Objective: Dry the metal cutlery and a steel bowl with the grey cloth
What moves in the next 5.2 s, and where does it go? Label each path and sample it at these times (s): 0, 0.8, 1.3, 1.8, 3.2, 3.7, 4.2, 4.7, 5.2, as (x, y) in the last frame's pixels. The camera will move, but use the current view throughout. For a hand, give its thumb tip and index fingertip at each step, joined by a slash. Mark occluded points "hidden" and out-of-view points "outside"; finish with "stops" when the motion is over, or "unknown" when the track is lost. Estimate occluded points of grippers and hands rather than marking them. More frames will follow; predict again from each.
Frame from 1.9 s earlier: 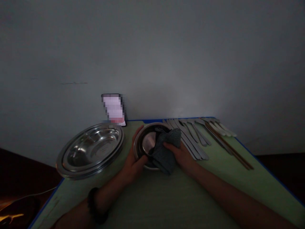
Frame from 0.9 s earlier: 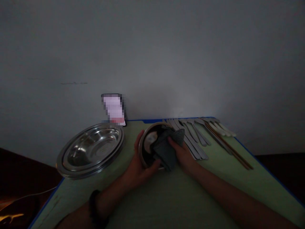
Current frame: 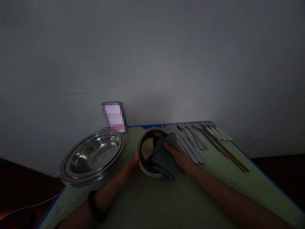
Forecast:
small steel bowl: (154, 152) (170, 118) (164, 115) (165, 119) (169, 123) (168, 120) (169, 116) (166, 116) (166, 122)
grey cloth: (165, 155) (178, 120) (170, 114) (168, 119) (181, 124) (171, 120) (166, 127) (163, 120) (168, 119)
left hand: (138, 155)/(152, 150) (155, 109)/(169, 111) (150, 109)/(162, 107) (156, 110)/(162, 108) (155, 109)/(169, 112) (154, 108)/(167, 110) (152, 105)/(165, 114) (150, 108)/(160, 108) (153, 111)/(166, 108)
right hand: (164, 142)/(160, 144) (182, 111)/(182, 109) (178, 113)/(175, 104) (166, 128)/(167, 118) (187, 128)/(182, 135) (173, 129)/(162, 123) (167, 134)/(152, 130) (159, 125)/(145, 117) (171, 127)/(165, 115)

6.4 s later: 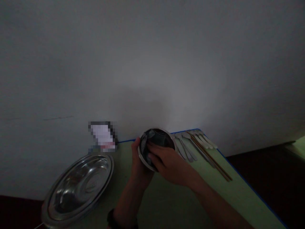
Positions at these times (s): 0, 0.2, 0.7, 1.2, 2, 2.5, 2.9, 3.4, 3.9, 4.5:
small steel bowl: (157, 150) (150, 148) (150, 149) (152, 147) (144, 146) (152, 151) (149, 144) (153, 160) (145, 165) (147, 167)
grey cloth: (153, 144) (147, 150) (153, 140) (146, 151) (149, 150) (147, 143) (151, 146) (170, 134) (152, 155) (147, 153)
left hand: (141, 139)/(154, 137) (134, 137)/(147, 139) (136, 136)/(149, 135) (135, 138)/(146, 139) (130, 138)/(141, 137) (136, 137)/(146, 138) (135, 135)/(147, 134) (137, 140)/(141, 150) (141, 143)/(146, 151) (139, 144)/(141, 156)
right hand: (150, 156)/(142, 145) (149, 167)/(144, 167) (153, 155)/(146, 142) (141, 170)/(132, 151) (151, 160)/(143, 154) (145, 158)/(136, 148) (153, 159)/(152, 159) (165, 132)/(165, 144) (158, 169)/(149, 147) (150, 152)/(143, 137)

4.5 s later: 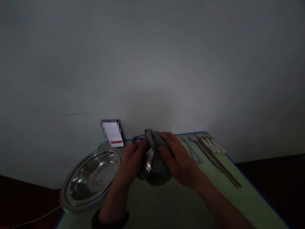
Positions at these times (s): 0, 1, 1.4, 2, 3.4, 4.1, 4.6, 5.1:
small steel bowl: (155, 163) (152, 158) (157, 169) (158, 170) (154, 168) (155, 168) (154, 169) (150, 154)
grey cloth: (156, 149) (169, 142) (164, 150) (164, 148) (168, 151) (168, 154) (169, 158) (174, 152)
left hand: (149, 141)/(149, 153) (139, 137)/(139, 151) (155, 146)/(154, 158) (154, 145)/(153, 155) (152, 142)/(154, 153) (153, 143)/(152, 155) (154, 147)/(154, 157) (129, 135)/(131, 140)
right hand: (159, 149)/(152, 134) (168, 135)/(161, 138) (162, 145)/(161, 150) (164, 142)/(163, 148) (163, 143)/(162, 148) (168, 146)/(164, 142) (163, 153)/(161, 150) (172, 137)/(170, 148)

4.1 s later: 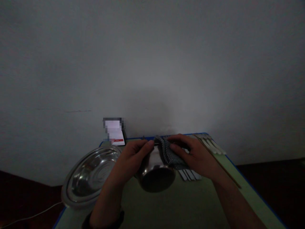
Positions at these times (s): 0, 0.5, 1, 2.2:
small steel bowl: (156, 167) (155, 168) (152, 153) (158, 165)
left hand: (155, 143)/(154, 154) (156, 147)/(155, 156) (131, 134)/(134, 139) (151, 137)/(153, 149)
right hand: (170, 145)/(165, 142) (165, 152)/(163, 149) (174, 137)/(171, 148) (175, 139)/(165, 146)

